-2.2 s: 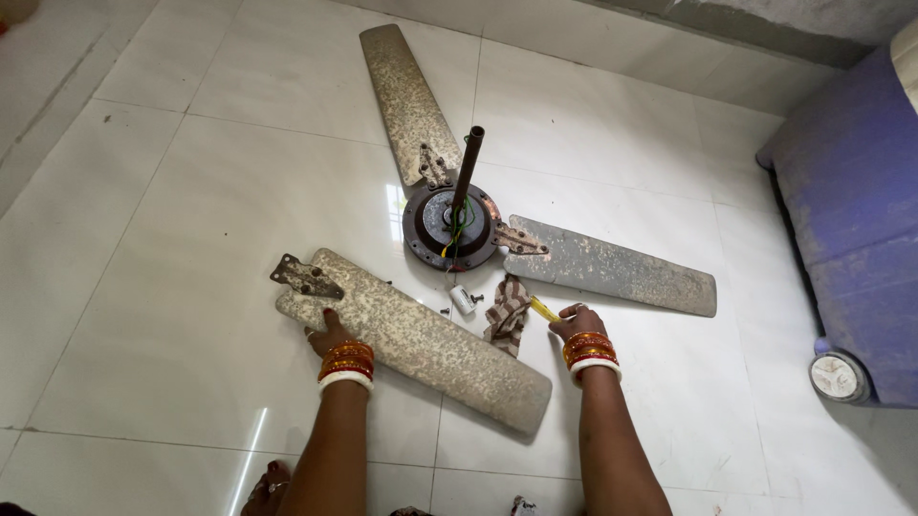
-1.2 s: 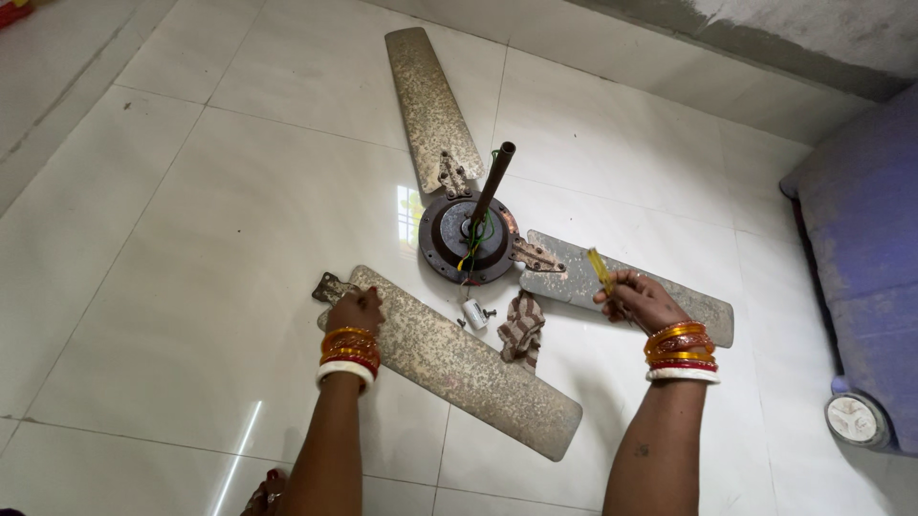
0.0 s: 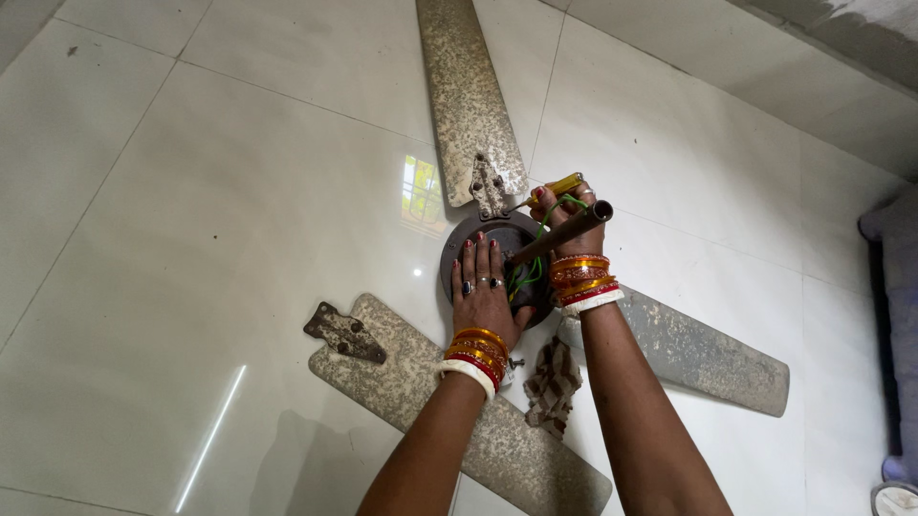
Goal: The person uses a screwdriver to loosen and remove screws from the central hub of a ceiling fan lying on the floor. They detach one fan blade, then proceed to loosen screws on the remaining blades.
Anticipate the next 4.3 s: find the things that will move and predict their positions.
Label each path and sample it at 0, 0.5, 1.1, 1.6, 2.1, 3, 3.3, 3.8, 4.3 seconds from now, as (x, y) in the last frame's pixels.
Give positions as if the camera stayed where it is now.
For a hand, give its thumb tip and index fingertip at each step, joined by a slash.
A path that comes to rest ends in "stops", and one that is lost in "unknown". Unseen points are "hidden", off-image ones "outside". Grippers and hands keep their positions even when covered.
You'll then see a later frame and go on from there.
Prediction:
yellow screwdriver: (549, 192) (545, 187) (553, 186) (551, 186) (547, 182) (531, 184) (533, 186) (536, 181) (539, 178)
right hand: (546, 190)/(551, 187) (536, 188)/(545, 185) (546, 188)/(555, 179) (541, 187)/(551, 179) (539, 178)/(554, 172) (524, 194)/(531, 183) (535, 200)/(530, 184) (519, 193)/(525, 181) (535, 180)/(545, 148)

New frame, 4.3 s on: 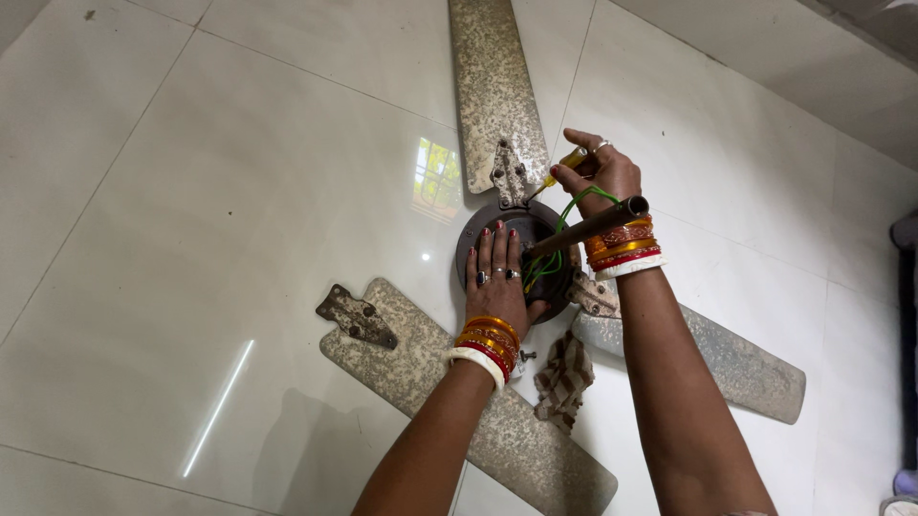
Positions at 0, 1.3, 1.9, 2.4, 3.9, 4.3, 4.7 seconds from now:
yellow screwdriver: (558, 169) (552, 169) (539, 174) (533, 173) stops
right hand: (554, 170)/(567, 138) (549, 171)/(552, 137) (550, 168)/(549, 145) (543, 170)/(543, 149) stops

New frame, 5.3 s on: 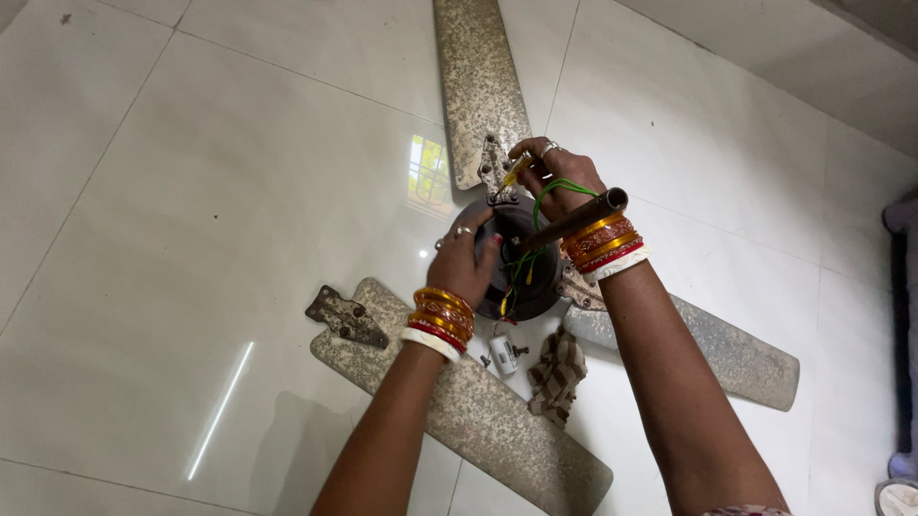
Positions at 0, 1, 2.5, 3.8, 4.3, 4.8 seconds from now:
yellow screwdriver: (514, 172) hidden (504, 164) (488, 160) hidden hidden
left hand: (496, 240)/(486, 213) (545, 162)/(528, 141) (525, 160)/(522, 139) (515, 162)/(494, 144) (483, 128)/(486, 105) (485, 228)/(489, 189)
right hand: (521, 169)/(518, 151) (536, 153)/(532, 147) (507, 185)/(517, 173) (527, 193)/(525, 180) (518, 196)/(528, 194) (516, 199)/(523, 191)

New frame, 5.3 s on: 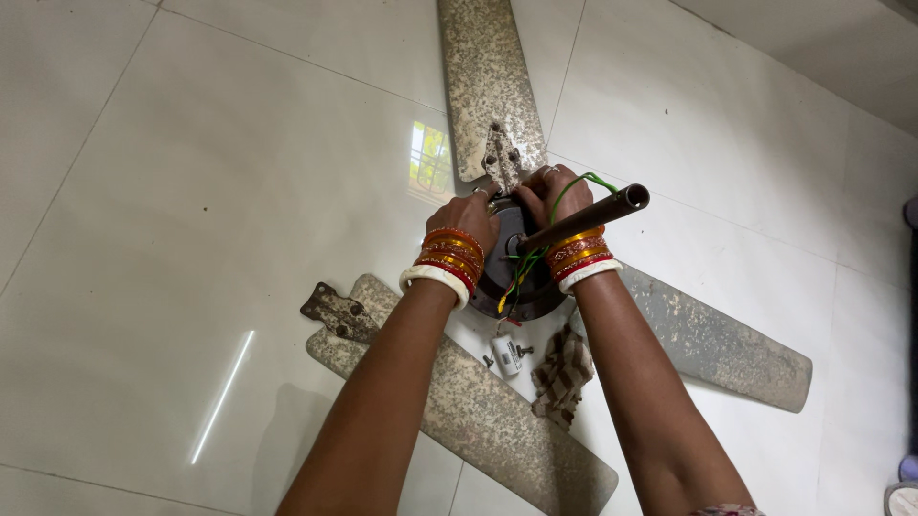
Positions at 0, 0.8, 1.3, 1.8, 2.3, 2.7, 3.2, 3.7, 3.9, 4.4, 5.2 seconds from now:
right hand: (522, 191)/(529, 186) (521, 188)/(526, 180) (521, 189)/(517, 181) (523, 188)/(521, 171) (520, 188)/(525, 179) (523, 190)/(523, 176) (539, 178)/(544, 163) (506, 192)/(512, 184) (512, 194)/(508, 180) (505, 194)/(511, 180) (501, 192)/(508, 183)

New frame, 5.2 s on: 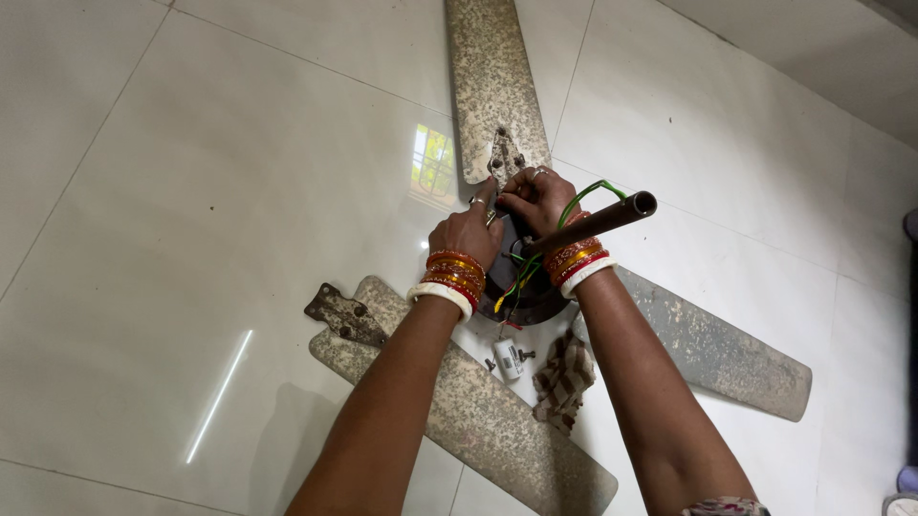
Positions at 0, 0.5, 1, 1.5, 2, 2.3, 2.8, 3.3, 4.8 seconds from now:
yellow screwdriver: hidden hidden hidden hidden hidden hidden hidden (435, 325) (591, 399)
left hand: (499, 224)/(490, 183) (496, 223)/(490, 192) (496, 222)/(491, 189) (498, 221)/(491, 190) (498, 222)/(491, 190) (493, 222)/(488, 192) (490, 225)/(482, 202) (451, 310)/(438, 293) (377, 317)/(343, 309)
right hand: (505, 199)/(511, 191) (504, 198)/(512, 194) (503, 198)/(511, 190) (504, 197)/(507, 188) (507, 197)/(508, 190) (571, 188)/(566, 191) (569, 317)/(560, 307) (529, 373)/(528, 365) (592, 391)/(597, 376)

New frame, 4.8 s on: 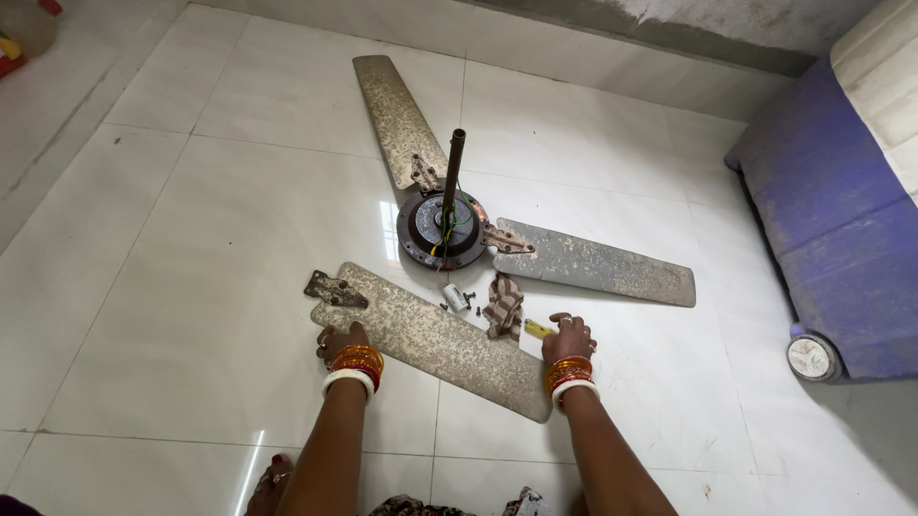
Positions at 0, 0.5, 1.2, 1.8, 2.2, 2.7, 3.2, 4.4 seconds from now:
yellow screwdriver: (544, 333) (564, 325) stops
speckled fan blade with dark bracket: (435, 341) (435, 341) (467, 288) (461, 275) (461, 269) (465, 269) (467, 260) (467, 260)
brown striped cloth: (503, 307) (503, 307) (503, 307) (510, 316) (535, 297) (499, 247) (507, 237) (490, 226)
left hand: (357, 327)/(330, 332) (343, 328)/(340, 329) (345, 277)/(350, 284) (360, 283)/(366, 286) (368, 272)/(372, 274) (379, 267)/(381, 267) (380, 270)/(338, 237) (372, 266)/(365, 260)
right hand: (553, 336)/(553, 323) (454, 384)/(473, 325) (505, 262)/(512, 257) (515, 293)/(528, 286) (547, 276)/(544, 288) (494, 258)/(500, 222) (505, 234)/(510, 212) (474, 228)/(470, 211)

